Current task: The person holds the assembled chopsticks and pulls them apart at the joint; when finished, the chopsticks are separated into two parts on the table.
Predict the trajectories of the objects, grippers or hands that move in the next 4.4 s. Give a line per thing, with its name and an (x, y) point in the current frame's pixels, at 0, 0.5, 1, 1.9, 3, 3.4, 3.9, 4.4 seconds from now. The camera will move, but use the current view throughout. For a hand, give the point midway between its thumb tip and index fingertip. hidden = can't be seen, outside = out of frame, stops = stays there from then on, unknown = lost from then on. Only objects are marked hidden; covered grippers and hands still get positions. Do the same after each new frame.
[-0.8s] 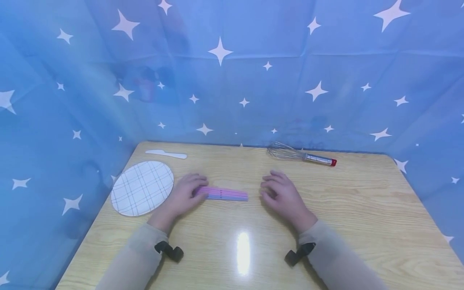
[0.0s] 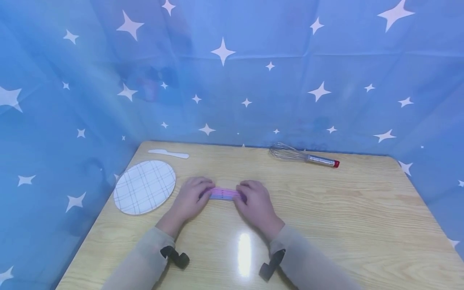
pink chopstick handle half: (216, 189) (216, 189) (215, 189) (214, 189) (216, 187) (215, 187) (228, 188) (244, 188)
pink chopstick tip half: (231, 190) (231, 190) (231, 190) (232, 190) (235, 188) (237, 188) (251, 189) (268, 189)
left hand: (219, 188) (218, 188) (216, 188) (215, 189) (217, 187) (218, 187) (228, 189) (243, 190)
right hand: (240, 193) (242, 193) (242, 194) (243, 194) (247, 189) (250, 189) (263, 191) (279, 191)

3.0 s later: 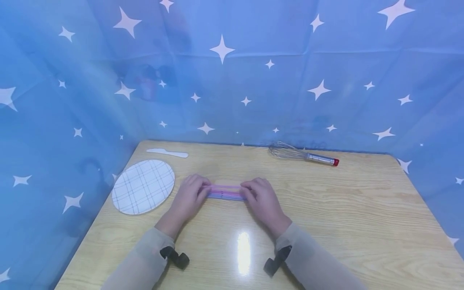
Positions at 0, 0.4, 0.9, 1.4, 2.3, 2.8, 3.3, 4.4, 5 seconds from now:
pink chopstick handle half: (215, 186) (214, 186) (227, 187) (243, 187) (263, 186) (270, 184) (269, 184) (269, 185) (260, 179)
pink chopstick tip half: (235, 187) (237, 188) (251, 188) (267, 188) (289, 188) (296, 187) (294, 186) (295, 187) (298, 183)
left hand: (216, 187) (218, 186) (228, 189) (242, 189) (263, 186) (270, 184) (269, 185) (270, 185) (262, 180)
right hand: (246, 188) (250, 189) (263, 190) (279, 190) (303, 189) (309, 188) (308, 187) (308, 189) (314, 185)

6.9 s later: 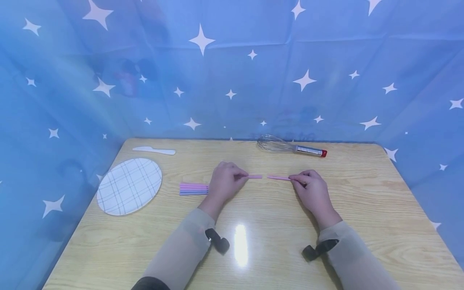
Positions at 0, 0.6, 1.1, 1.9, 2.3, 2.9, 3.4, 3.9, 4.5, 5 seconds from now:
left hand: (254, 177) (254, 177) (254, 176) (253, 175) (250, 173) (240, 166) (225, 165) (204, 173) (208, 184) (207, 184)
right hand: (297, 180) (297, 179) (297, 179) (297, 177) (294, 175) (257, 174) (230, 180) (217, 187) stops

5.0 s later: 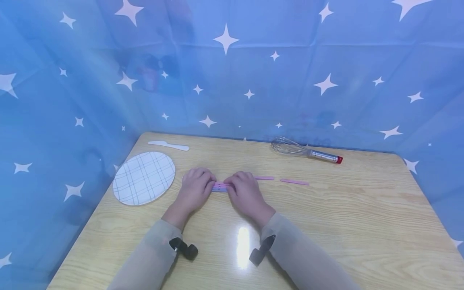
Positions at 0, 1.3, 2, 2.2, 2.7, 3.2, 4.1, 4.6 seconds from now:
pink chopstick handle half: (218, 184) (214, 179) (212, 179) (214, 179) (224, 184) (238, 188) (265, 193) (278, 191)
pink chopstick tip half: (225, 184) (229, 180) (229, 181) (231, 181) (241, 186) (256, 188) (282, 193) (292, 192)
left hand: (220, 182) (219, 178) (219, 179) (220, 179) (229, 183) (241, 189) (269, 193) (278, 190)
right hand: (231, 185) (235, 181) (238, 182) (240, 183) (251, 186) (265, 190) (293, 194) (302, 193)

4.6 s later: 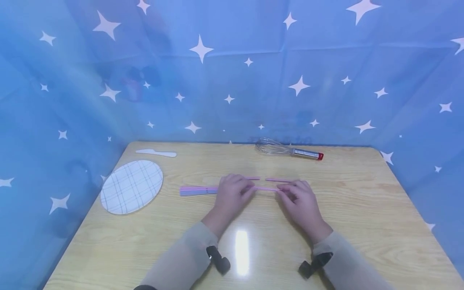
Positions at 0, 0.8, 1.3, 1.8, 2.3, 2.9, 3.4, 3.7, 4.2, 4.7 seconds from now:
pink chopstick handle half: (259, 188) (258, 186) (257, 187) (253, 185) (251, 185) (251, 181) (252, 178) (240, 178) stops
left hand: (261, 188) (261, 187) (261, 187) (258, 184) (256, 184) (255, 180) (256, 177) (258, 177) (236, 179) (205, 180)
right hand: (284, 190) (282, 191) (282, 191) (285, 187) (288, 184) (285, 184) (285, 182) (279, 179) (257, 177) (234, 178)

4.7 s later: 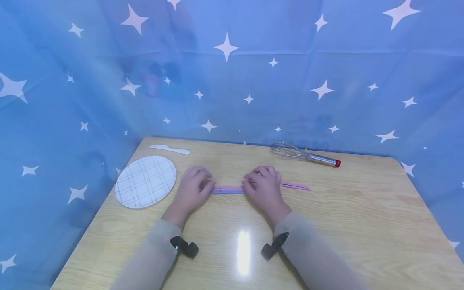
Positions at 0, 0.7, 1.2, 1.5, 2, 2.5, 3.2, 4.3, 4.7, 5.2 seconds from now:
pink chopstick handle half: (218, 187) (218, 187) (213, 187) (212, 187) (213, 185) (218, 186) (241, 190) (273, 191) stops
pink chopstick tip half: (233, 188) (233, 188) (223, 188) (224, 188) (225, 187) (228, 188) (251, 190) (285, 193) stops
left hand: (220, 181) (220, 186) (221, 188) (221, 189) (221, 186) (224, 185) (243, 189) (274, 191) (274, 190) (271, 188)
right hand: (249, 180) (231, 187) (229, 189) (229, 189) (230, 187) (233, 188) (258, 191) (294, 195) (295, 195) (299, 192)

